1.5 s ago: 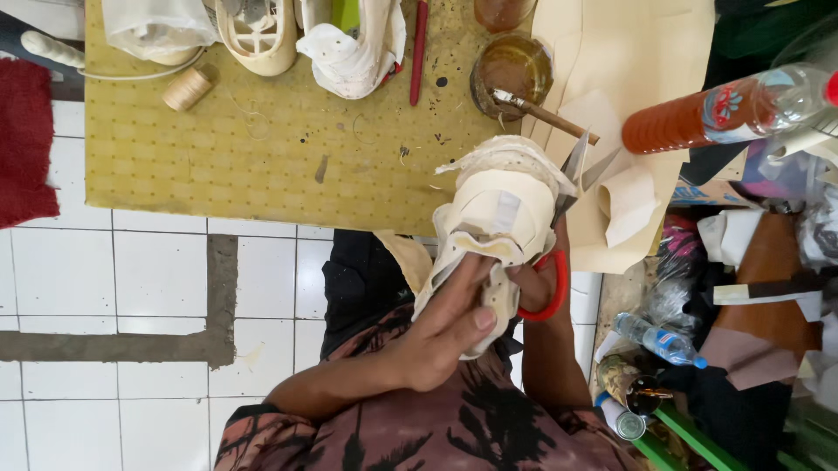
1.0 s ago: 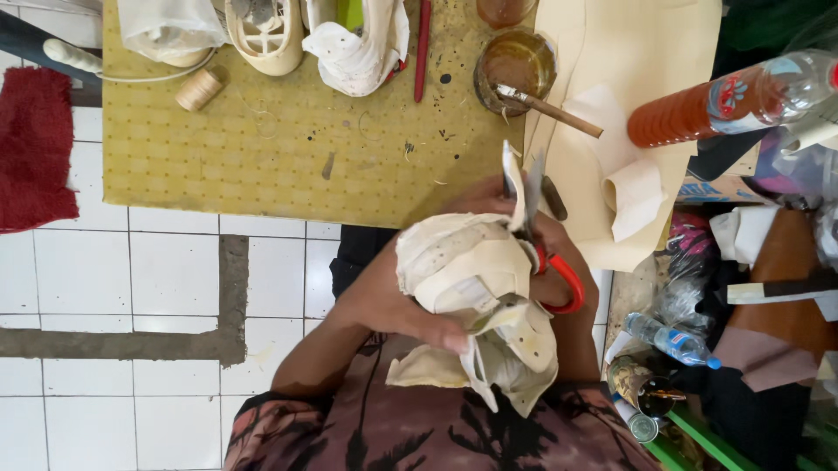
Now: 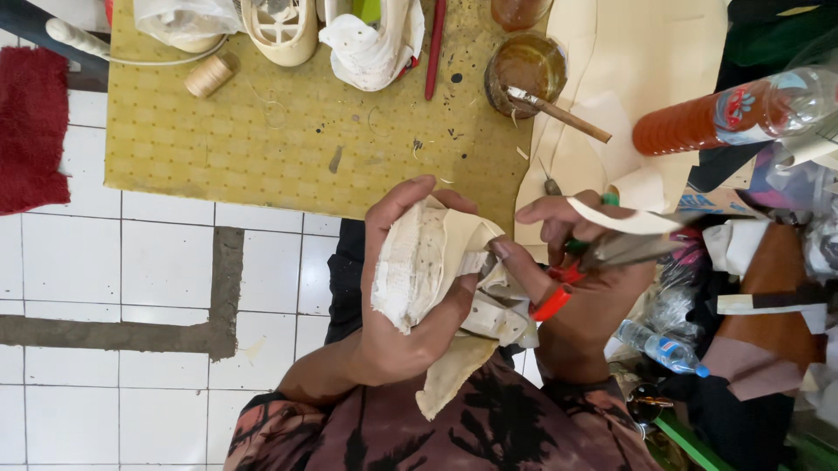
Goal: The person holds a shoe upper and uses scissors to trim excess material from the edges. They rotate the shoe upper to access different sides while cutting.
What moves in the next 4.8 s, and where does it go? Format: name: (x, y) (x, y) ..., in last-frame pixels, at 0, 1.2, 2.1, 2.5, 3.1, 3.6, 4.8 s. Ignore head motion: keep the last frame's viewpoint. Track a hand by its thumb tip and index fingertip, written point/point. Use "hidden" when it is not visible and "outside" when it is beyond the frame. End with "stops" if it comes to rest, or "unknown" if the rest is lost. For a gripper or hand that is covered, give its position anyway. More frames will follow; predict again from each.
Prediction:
cream shoe upper with loose flap: (443, 281) (458, 294) (457, 319) (457, 323) (448, 315) (452, 315) (464, 314)
scissors with red and green handles: (592, 255) (624, 244) (651, 295) (653, 322) (654, 334) (626, 331) (524, 259)
cream offcut strip: (626, 220) (652, 180) (694, 261) (698, 308) (707, 335) (673, 385) hidden
left hand: (471, 276)/(432, 195) (489, 307)/(467, 202) (476, 344)/(471, 248) (476, 360)/(475, 260) (478, 340)/(451, 231) (490, 329)/(455, 230) (503, 333)/(488, 234)
right hand: (496, 246)/(584, 217) (530, 259)/(589, 234) (540, 311)/(607, 277) (541, 330)/(613, 304) (540, 324)/(615, 317) (536, 315)/(625, 262) (534, 300)/(575, 212)

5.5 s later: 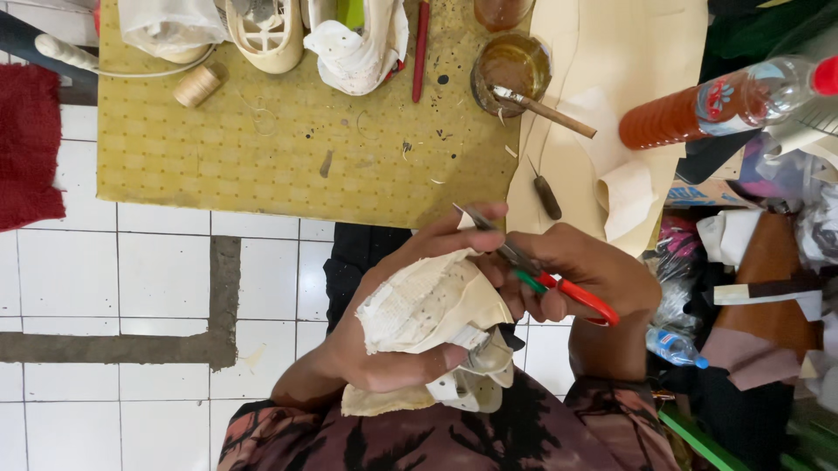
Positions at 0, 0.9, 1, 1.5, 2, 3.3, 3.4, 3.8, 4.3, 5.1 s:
cream shoe upper with loose flap: (435, 318) (397, 288) (390, 292) (418, 304) (419, 305) (443, 303) (447, 302) (455, 308) (461, 312) (464, 312)
scissors with red and green handles: (526, 266) (569, 261) (573, 281) (565, 297) (572, 306) (610, 316) (616, 317) (624, 313) (630, 320) (620, 318)
left hand: (466, 360)/(493, 244) (431, 291)/(399, 192) (430, 289)/(389, 192) (463, 312)/(414, 206) (463, 318)/(424, 206) (472, 335)/(487, 208) (474, 338)/(485, 217) (490, 332)/(502, 210) (505, 342)/(503, 225) (506, 335)/(520, 224)
right hand: (552, 315)/(485, 281) (528, 318)/(558, 238) (527, 327)/(567, 245) (534, 336)/(573, 259) (558, 342)/(581, 268) (569, 354)/(608, 275) (579, 359)/(612, 275) (599, 359)/(616, 272) (604, 388)/(614, 282) (582, 348)/(610, 289)

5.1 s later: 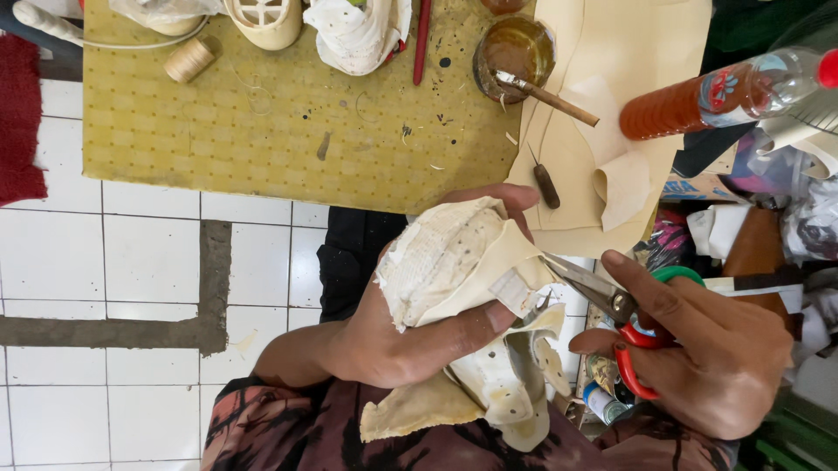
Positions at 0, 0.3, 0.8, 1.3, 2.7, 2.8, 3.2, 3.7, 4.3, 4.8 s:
cream shoe upper with loose flap: (471, 294) (477, 293) (484, 307) (491, 311) (500, 302) (499, 303) (504, 301) (512, 292) stops
scissors with red and green handles: (621, 305) (626, 308) (623, 307) (620, 307) (623, 295) (623, 293) (626, 290) (628, 279) (640, 278) (648, 281)
left hand: (515, 317)/(530, 207) (520, 318)/(543, 205) (506, 291)/(507, 205) (517, 284)/(523, 205) (529, 270)/(538, 194) (533, 272)/(539, 197) (537, 264)/(548, 194) (551, 251)/(563, 188) (564, 251)/(585, 189) (569, 253)/(605, 196)
right hand: (581, 334)/(612, 275) (588, 331)/(632, 330) (579, 329)/(615, 303) (577, 331)/(618, 271) (631, 303)/(643, 257) (629, 308)/(646, 256) (639, 293)/(652, 251) (611, 284)/(646, 244) (615, 277)/(651, 312) (601, 280)/(672, 240)

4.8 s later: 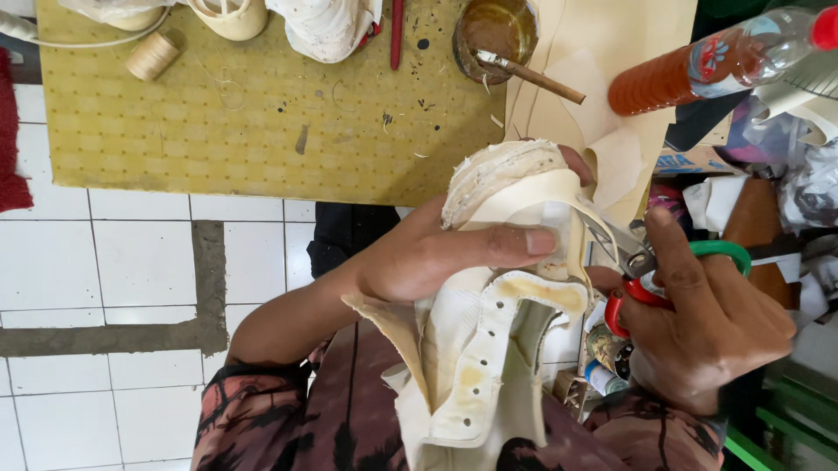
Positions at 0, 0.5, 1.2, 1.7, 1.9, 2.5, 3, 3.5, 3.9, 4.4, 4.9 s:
cream shoe upper with loose flap: (498, 288) (484, 297) (455, 317) (437, 337) (430, 337) (428, 342) (423, 249) (454, 218) (486, 191) (509, 152) (501, 153)
scissors with red and green handles: (639, 264) (638, 275) (641, 290) (637, 301) (635, 301) (630, 296) (541, 218) (515, 202) (552, 203) (560, 195) (534, 205)
left hand: (549, 244)/(589, 179) (550, 264)/(596, 207) (540, 297)/(586, 248) (530, 312)/(556, 294) (525, 314)/(534, 308) (524, 323)/(550, 313) (371, 166)/(427, 166) (356, 135)/(384, 123) (380, 212)/(384, 214) (482, 238)/(474, 187) (474, 175)/(482, 161)
right hand: (592, 265)/(663, 221) (589, 283)/(661, 234) (648, 317)/(664, 249) (637, 330)/(656, 260) (644, 339)/(654, 260) (675, 293)/(639, 258) (529, 277)/(509, 219) (483, 252)/(468, 207) (519, 230)/(523, 184) (521, 203)/(544, 172) (509, 194)/(530, 174)

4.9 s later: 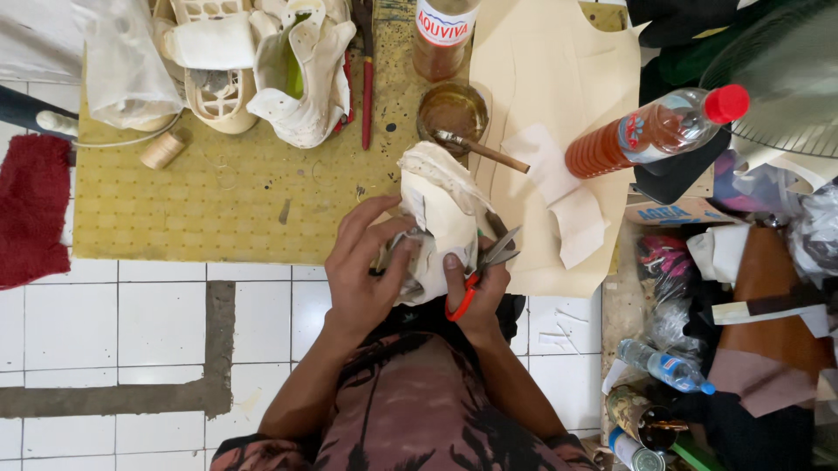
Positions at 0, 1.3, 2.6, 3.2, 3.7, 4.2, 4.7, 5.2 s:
cream shoe upper with loose flap: (439, 220) (362, 278) (363, 249) (387, 259) (386, 268) (380, 274) (367, 273) (367, 274)
scissors with red and green handles: (479, 266) (423, 311) (435, 259) (462, 252) (468, 235) (460, 238) (465, 258) (432, 337)
left hand: (410, 242)/(414, 229) (336, 338)/(338, 291) (405, 309)/(384, 277) (429, 294)/(425, 276) (431, 297)/(428, 279) (435, 302)/(431, 288) (426, 306)/(422, 295) (422, 300)/(403, 275)
right hand: (454, 256)/(475, 236) (394, 310)/(413, 298) (387, 286)/(421, 249) (426, 272)/(445, 254) (425, 265)/(451, 246) (413, 264)/(439, 250) (417, 281)/(440, 256) (441, 365)/(414, 351)

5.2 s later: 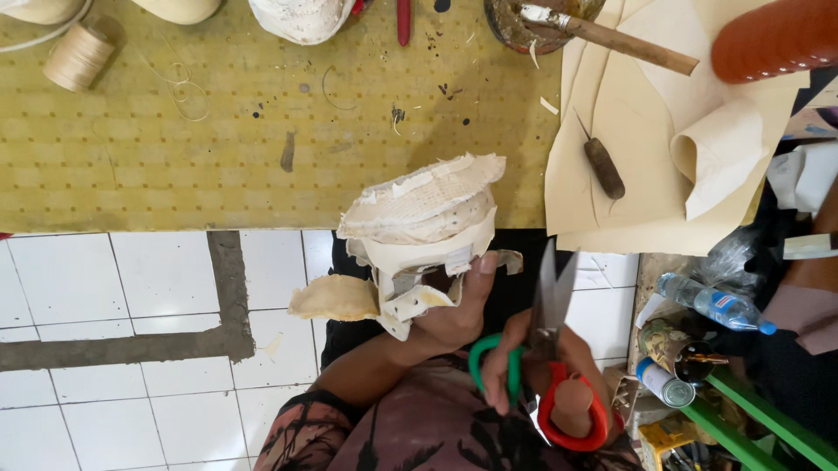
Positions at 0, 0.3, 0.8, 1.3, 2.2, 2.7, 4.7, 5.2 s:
cream shoe upper with loose flap: (419, 235) (429, 223) (460, 193) (467, 192) (461, 177) (466, 172) (499, 173) (499, 167)
scissors with red and green handles: (543, 343) (536, 309) (537, 251) (534, 261) (537, 242) (537, 241) (587, 228) (595, 226)
left hand: (498, 270)/(469, 235) (505, 253)/(484, 246) (527, 245)/(511, 220) (540, 242)/(530, 200) (534, 222)/(526, 197) (525, 211)/(521, 191) (502, 233)/(512, 223) (555, 216)/(551, 224)
right hand: (581, 401)/(507, 352) (502, 314)/(526, 279) (517, 261)/(541, 235) (528, 266)/(543, 229) (530, 252)/(548, 214) (521, 249)/(552, 212) (566, 222)/(609, 208) (575, 211)/(616, 203)

